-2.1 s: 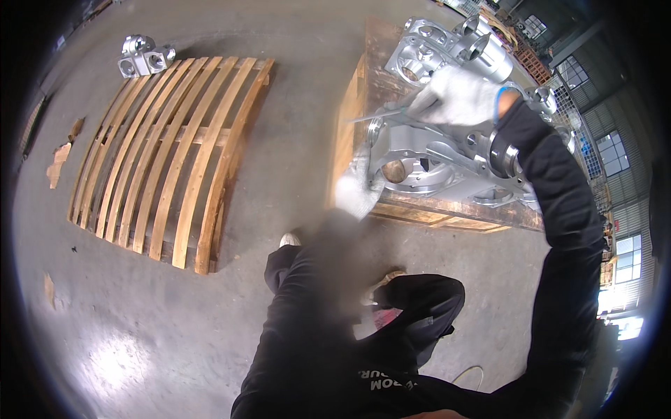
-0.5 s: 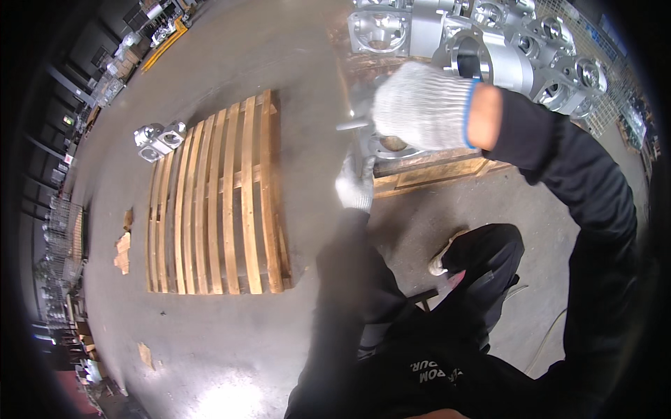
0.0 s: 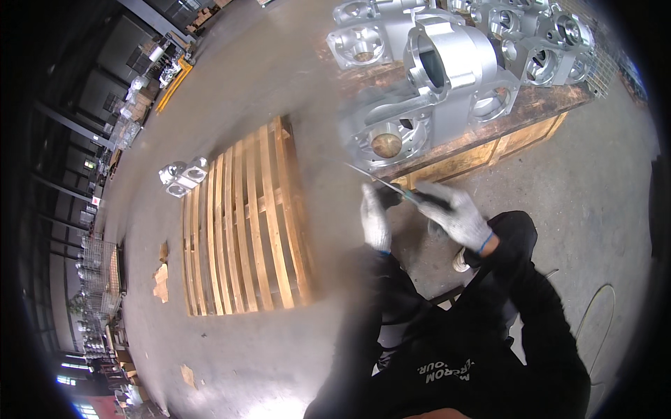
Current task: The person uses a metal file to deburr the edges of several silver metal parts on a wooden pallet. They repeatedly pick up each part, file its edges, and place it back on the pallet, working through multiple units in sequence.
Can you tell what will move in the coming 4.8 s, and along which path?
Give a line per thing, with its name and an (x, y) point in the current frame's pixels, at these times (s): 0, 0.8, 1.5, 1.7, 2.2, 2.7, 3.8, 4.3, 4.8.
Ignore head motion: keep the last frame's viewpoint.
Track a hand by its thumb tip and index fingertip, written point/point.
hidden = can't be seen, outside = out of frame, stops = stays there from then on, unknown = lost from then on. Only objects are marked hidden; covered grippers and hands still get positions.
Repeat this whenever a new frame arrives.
flat metal file with green and black handle: (396, 188) (409, 192) (434, 181) (435, 169) (434, 167) (437, 156) (434, 154) (438, 198) (416, 194)
large silver cast metal housing: (446, 103) (446, 103) (446, 103) (446, 103) (446, 103) (446, 103) (446, 103) (446, 103) (423, 86)
left hand: (367, 182)/(385, 181) (382, 165)/(389, 173) (414, 150)/(428, 162) (416, 141)/(432, 154) (400, 144)/(417, 151) (405, 142)/(419, 151) (417, 141)/(428, 150) (442, 38)/(413, 19) outside
right hand: (423, 211)/(415, 190) (426, 203)/(417, 209) (449, 200)/(443, 184) (448, 196)/(443, 180) (447, 184)/(437, 162) (449, 157)/(442, 146) (452, 167)/(446, 156) (446, 218)/(450, 204) (425, 217)/(425, 219)

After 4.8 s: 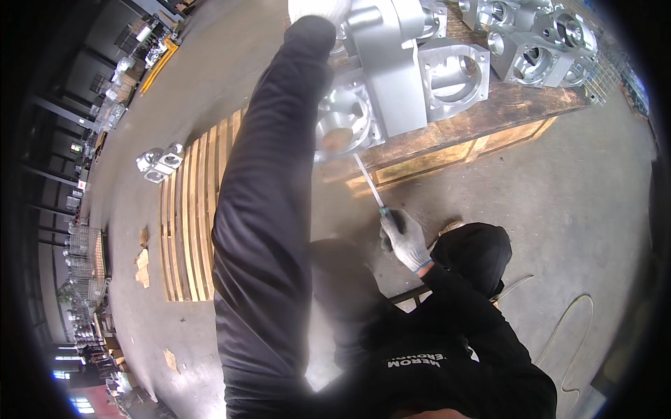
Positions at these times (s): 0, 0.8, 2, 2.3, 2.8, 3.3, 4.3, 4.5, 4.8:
flat metal file with green and black handle: (375, 194) (341, 151) (343, 143) (324, 157) (536, 105) (513, 105) (497, 114) (493, 120) (489, 122)
large silver cast metal housing: (390, 79) (385, 77) (369, 68) (368, 69) (369, 69) (348, 78) (348, 85) (348, 83) (355, 87)
left hand: outside outside outside outside outside outside (286, 30)/(290, 22) (270, 35)/(273, 39) (294, 11)/(299, 32)
right hand: (383, 219)/(384, 220) (335, 172)/(329, 180) (341, 161)/(342, 171) (333, 176)/(331, 178) (491, 124)/(497, 122) (468, 114)/(477, 112) (450, 143)/(461, 133) (450, 143)/(462, 134) (453, 135)/(466, 131)

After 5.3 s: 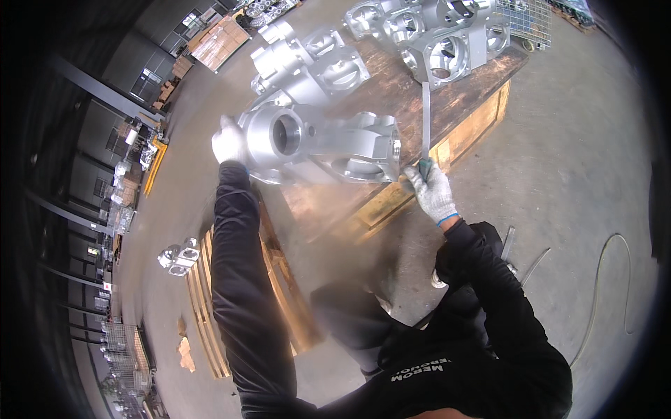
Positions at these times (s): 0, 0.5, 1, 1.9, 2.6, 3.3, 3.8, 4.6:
flat metal file with green and black handle: (426, 134) (407, 185) (388, 186) (391, 203) (402, 206) (425, 205) (425, 205) (405, 200)
large silver cast metal housing: (309, 147) (301, 192) (302, 216) (306, 222) hidden hidden (298, 231) (297, 225)
left hand: (222, 115)/(233, 127) (220, 238)/(236, 228) (264, 278)/(271, 262) (275, 279)/(278, 268) unknown
right hand: (408, 167)/(412, 161) (421, 210)/(417, 190) (411, 229)/(405, 208) (411, 237)/(402, 215) (424, 236)/(415, 211) (459, 219)/(442, 206) (457, 221)/(445, 211) (419, 221)/(411, 199)

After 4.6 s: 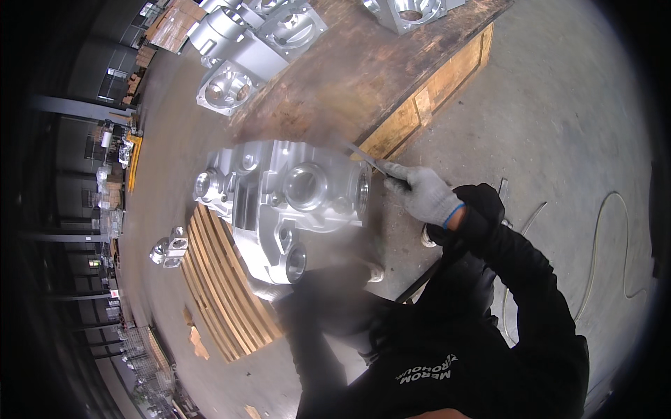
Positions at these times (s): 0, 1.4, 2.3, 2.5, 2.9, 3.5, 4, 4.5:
flat metal file with green and black handle: (377, 166) (360, 149) (214, 159) (195, 162) (187, 191) (185, 206) (195, 217) hidden
large silver cast metal housing: (269, 201) (285, 187) (267, 197) (267, 199) (254, 215) (253, 221) (265, 220) (275, 219)
left hand: (248, 265)/(248, 252) (263, 261)/(264, 252) (267, 258)/(280, 272) (270, 260)/(282, 273) (258, 262)/(270, 276) (258, 260)/(271, 269) (265, 255)/(276, 255) (270, 254)/(279, 254)
right hand: (398, 189)/(384, 164) (382, 192)/(377, 149) (198, 158)/(197, 147) (189, 165)/(193, 153) (188, 190)/(193, 181) (187, 206)/(188, 195) (201, 212)/(201, 209) (215, 217)/(216, 212)

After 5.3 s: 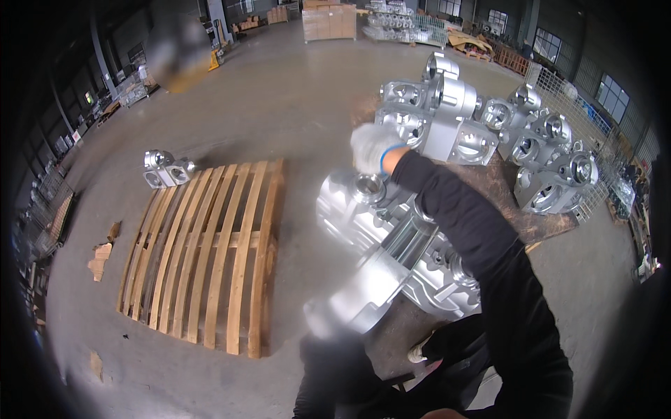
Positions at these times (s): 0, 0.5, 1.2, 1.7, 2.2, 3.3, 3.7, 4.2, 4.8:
flat metal file with green and black handle: hidden hidden (396, 169) (400, 176) hidden hidden (450, 210) (470, 223) (475, 248)
large silver cast metal housing: (398, 246) (393, 251) (395, 252) (392, 252) (390, 254) (389, 248) (384, 244) (381, 243) (374, 240)
left hand: (318, 288)/(320, 302) (320, 286)/(323, 310) (324, 285)/(329, 307) (325, 284)/(330, 306) (323, 284)/(328, 294) (321, 285)/(326, 288) (314, 283)/(319, 282) (308, 286)/(313, 281) (302, 286)/(304, 278)
right hand: (367, 160)/(368, 156) (375, 158)/(385, 156) (402, 175)/(404, 173) (405, 175)/(414, 172) (410, 183)/(414, 179) (447, 204)/(449, 199) (453, 220)/(447, 203) (472, 229)/(468, 228) (481, 249)/(479, 248)

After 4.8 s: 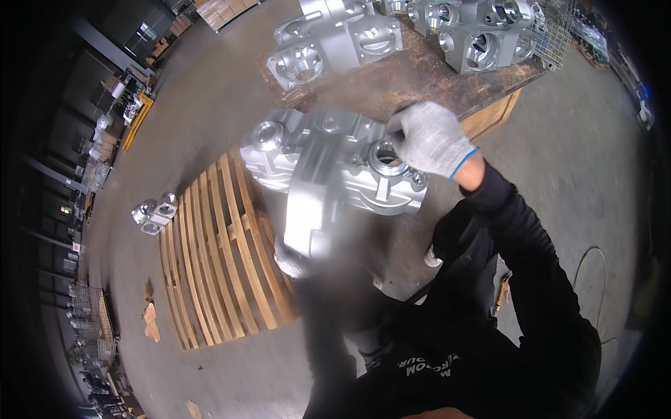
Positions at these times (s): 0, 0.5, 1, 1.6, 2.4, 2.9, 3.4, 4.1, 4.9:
flat metal file with green and black handle: (394, 134) (400, 143) (413, 143) (419, 140) (473, 124) (452, 102) (453, 94) (454, 57) (460, 70)
large silver cast metal housing: (325, 170) (323, 171) (322, 170) (322, 171) (337, 120) (332, 104) (328, 107) (361, 97) (366, 97)
left hand: (281, 241)/(283, 233) (285, 240)/(283, 234) (297, 242)/(280, 242) (291, 238)/(275, 235) (261, 122)/(260, 109) (265, 55)/(265, 62) (223, 115)/(214, 124) (280, 162)/(276, 157) (286, 155)/(281, 156)
right hand: (400, 132)/(399, 132) (406, 143)/(404, 140) (410, 142)/(414, 139) (429, 147)/(423, 147) (480, 149)/(472, 140) (445, 132)/(445, 121) (425, 121)/(433, 115) (440, 77)/(443, 74) (455, 76)/(450, 78)

